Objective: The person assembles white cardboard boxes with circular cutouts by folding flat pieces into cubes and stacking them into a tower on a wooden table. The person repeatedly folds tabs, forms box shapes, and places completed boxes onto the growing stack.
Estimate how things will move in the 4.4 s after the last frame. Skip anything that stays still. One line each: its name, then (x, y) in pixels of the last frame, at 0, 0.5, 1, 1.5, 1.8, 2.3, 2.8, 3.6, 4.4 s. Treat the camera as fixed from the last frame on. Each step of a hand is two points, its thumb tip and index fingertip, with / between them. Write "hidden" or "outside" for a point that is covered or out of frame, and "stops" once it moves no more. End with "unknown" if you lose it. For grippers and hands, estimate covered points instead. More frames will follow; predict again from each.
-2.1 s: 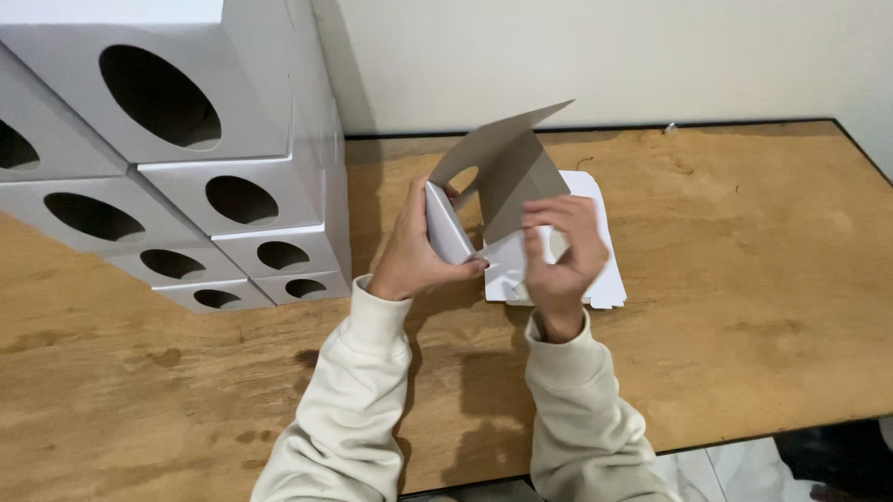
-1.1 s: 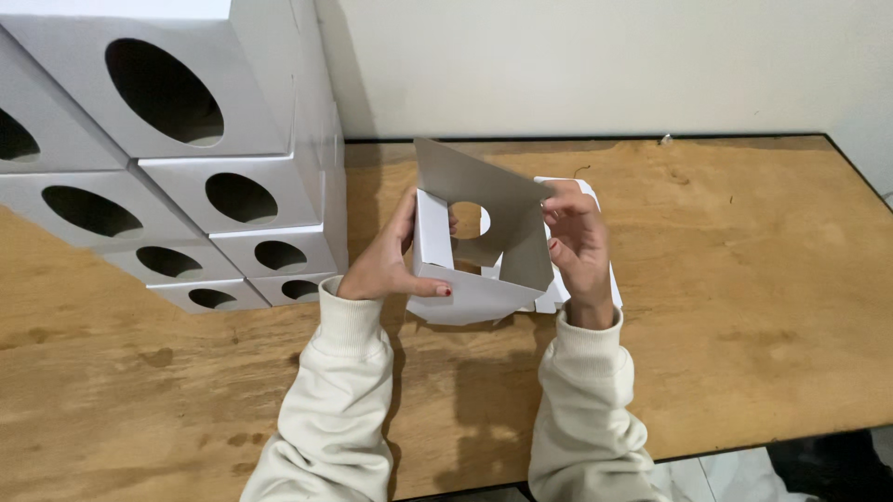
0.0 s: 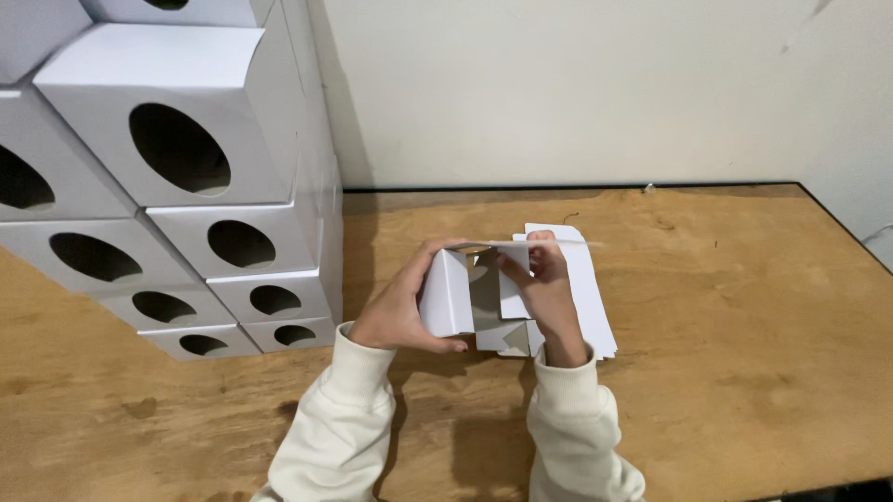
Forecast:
white cardboard box with round cutout: (481, 286) (484, 274) (483, 300) (488, 282) (488, 256) (499, 281) (491, 343) (485, 396) (477, 355)
left hand: (464, 363)/(463, 247) (452, 360)/(447, 241) (450, 299)/(462, 276) (453, 278)/(439, 248) (448, 275)/(433, 289) (460, 296)/(441, 295) (456, 310)/(478, 309) (473, 299)/(475, 296) (456, 279)/(460, 283)
right hand: (496, 264)/(521, 260) (520, 278)/(541, 306) (522, 267)/(537, 310) (535, 272)/(544, 302) (526, 281)/(546, 290) (547, 262)/(552, 242) (546, 285)/(556, 259) (504, 311)/(500, 304) (519, 287)/(524, 295)

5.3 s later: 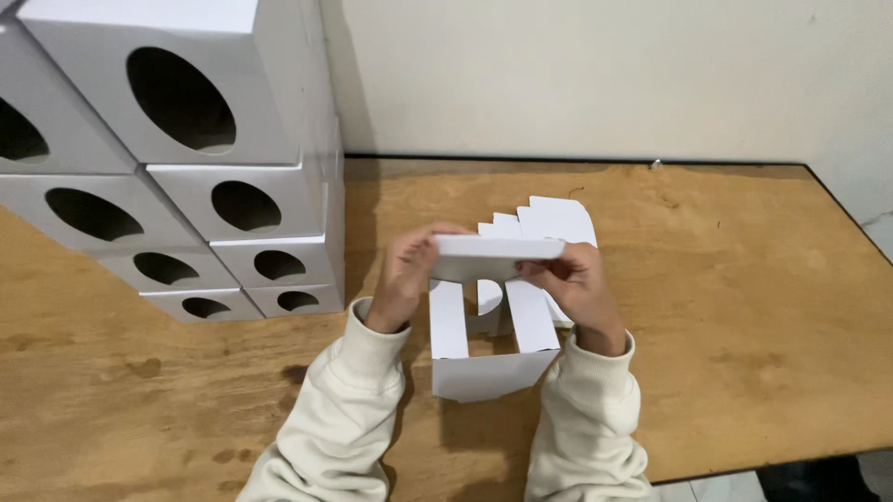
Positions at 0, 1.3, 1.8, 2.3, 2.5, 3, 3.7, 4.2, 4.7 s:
white cardboard box with round cutout: (491, 318) (518, 356) (517, 293) (508, 259) (498, 261) (499, 297) (495, 298) stops
left hand: (418, 234)/(471, 248) (485, 336)/(514, 326) (471, 264)/(486, 228) (505, 346)/(464, 196) (492, 342)/(472, 205) (489, 366)/(515, 236) (500, 376)/(518, 241) (506, 373)/(519, 241) (508, 358)/(500, 223)
right hand: (529, 279)/(524, 271) (531, 312)/(510, 324) (555, 249)/(527, 248) (560, 265)/(562, 226) (540, 268)/(548, 232) (532, 281)/(541, 258) (531, 277)/(530, 261) (533, 266)/(531, 251) (514, 246)/(513, 236)

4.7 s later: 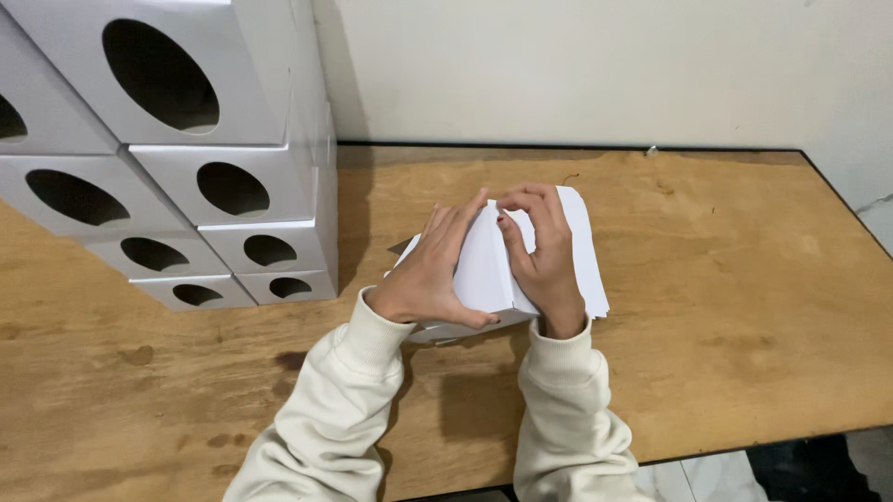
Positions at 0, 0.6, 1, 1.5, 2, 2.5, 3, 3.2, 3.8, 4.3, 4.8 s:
white cardboard box with round cutout: (481, 272) (469, 245) (473, 248) (468, 246) (452, 243) (493, 170) (483, 206) (492, 208) (494, 231) (473, 229) (470, 228)
left hand: (498, 335)/(490, 199) (501, 307)/(467, 181) (500, 310)/(470, 181) (512, 312)/(478, 182) (524, 317)/(483, 187) (507, 264)/(403, 166) (479, 295)/(420, 166) (487, 280)/(441, 174) (456, 322)/(463, 194) (449, 219)/(432, 183) (428, 221)/(431, 203)
right hand: (503, 222)/(503, 212) (502, 213)/(484, 181) (497, 220)/(485, 186) (501, 206)/(493, 181) (483, 214)/(496, 186) (567, 215)/(569, 208) (509, 269)/(530, 183) (528, 267)/(522, 210) (527, 239)/(525, 185) (509, 262)/(508, 190) (512, 218)/(524, 232)

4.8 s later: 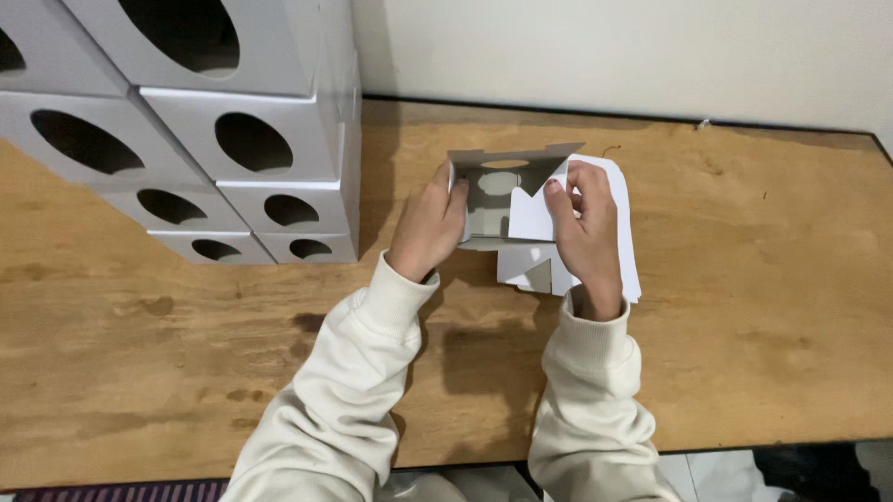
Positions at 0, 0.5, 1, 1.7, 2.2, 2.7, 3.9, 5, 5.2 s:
white cardboard box with round cutout: (509, 199) (510, 213) (507, 200) (505, 207) (503, 259) (517, 280) (510, 273) (506, 283) (507, 253)
left hand: (465, 188)/(469, 168) (462, 190)/(457, 176) (464, 190)/(451, 211) (481, 212)/(449, 169) (459, 183)/(502, 213) (503, 289)/(509, 228) (502, 239)/(520, 242) (489, 291)/(499, 261) (485, 259)/(478, 251)
right hand: (558, 191)/(569, 208) (571, 188)/(571, 237) (545, 217)/(565, 221) (547, 239)/(561, 213) (552, 226)/(553, 208) (584, 250)/(541, 251) (531, 237)/(524, 239) (533, 238)/(512, 238) (540, 219)/(524, 200)

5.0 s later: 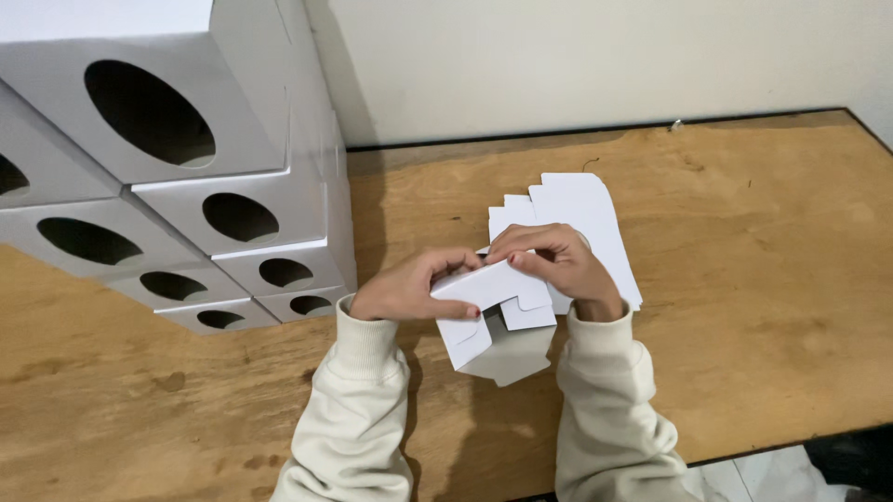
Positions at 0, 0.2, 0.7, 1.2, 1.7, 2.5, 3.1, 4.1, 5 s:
white cardboard box with round cutout: (494, 314) (490, 285) (501, 223) (497, 215) (464, 226) (490, 220) (438, 193) (407, 37) outside
left hand: (478, 324)/(484, 293) (471, 293)/(464, 286) (492, 254)/(481, 234) (459, 241)/(464, 217) (435, 212)/(422, 238) (463, 226)/(461, 236) (478, 245)/(462, 244) (195, 185)/(194, 137) outside
right hand: (512, 266)/(492, 269) (515, 248)/(497, 232) (544, 274)/(533, 173) (499, 243)/(536, 161) (479, 263)/(504, 179) (498, 239)/(519, 171) (519, 215)/(538, 169) (466, 152)/(453, 73) (183, 32)/outside

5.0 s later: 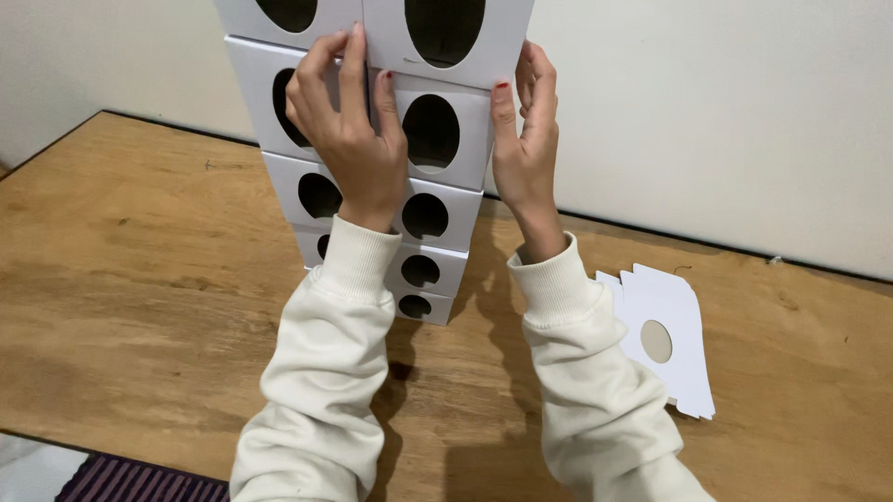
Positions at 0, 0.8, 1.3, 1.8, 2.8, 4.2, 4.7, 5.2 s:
white cardboard box with round cutout: (446, 28) (440, 75) stops
white cardboard box blank with round cutout: (653, 342) (653, 342) (641, 330) (651, 317) (656, 294) (615, 261) (612, 260) (627, 273)
left hand: (377, 76)/(354, 35) (615, 283)/(619, 257) (579, 325)/(571, 312) (604, 312)/(604, 292) (591, 370)/(609, 258) (600, 315)/(574, 239) (572, 262)/(569, 259) (605, 321)/(579, 226)
right hand: (503, 94)/(528, 52) (649, 293)/(670, 277) (643, 342)/(651, 331) (636, 331)/(657, 320) (644, 400)/(605, 309) (683, 306)/(710, 253) (653, 294)/(670, 285) (686, 309)/(645, 266)

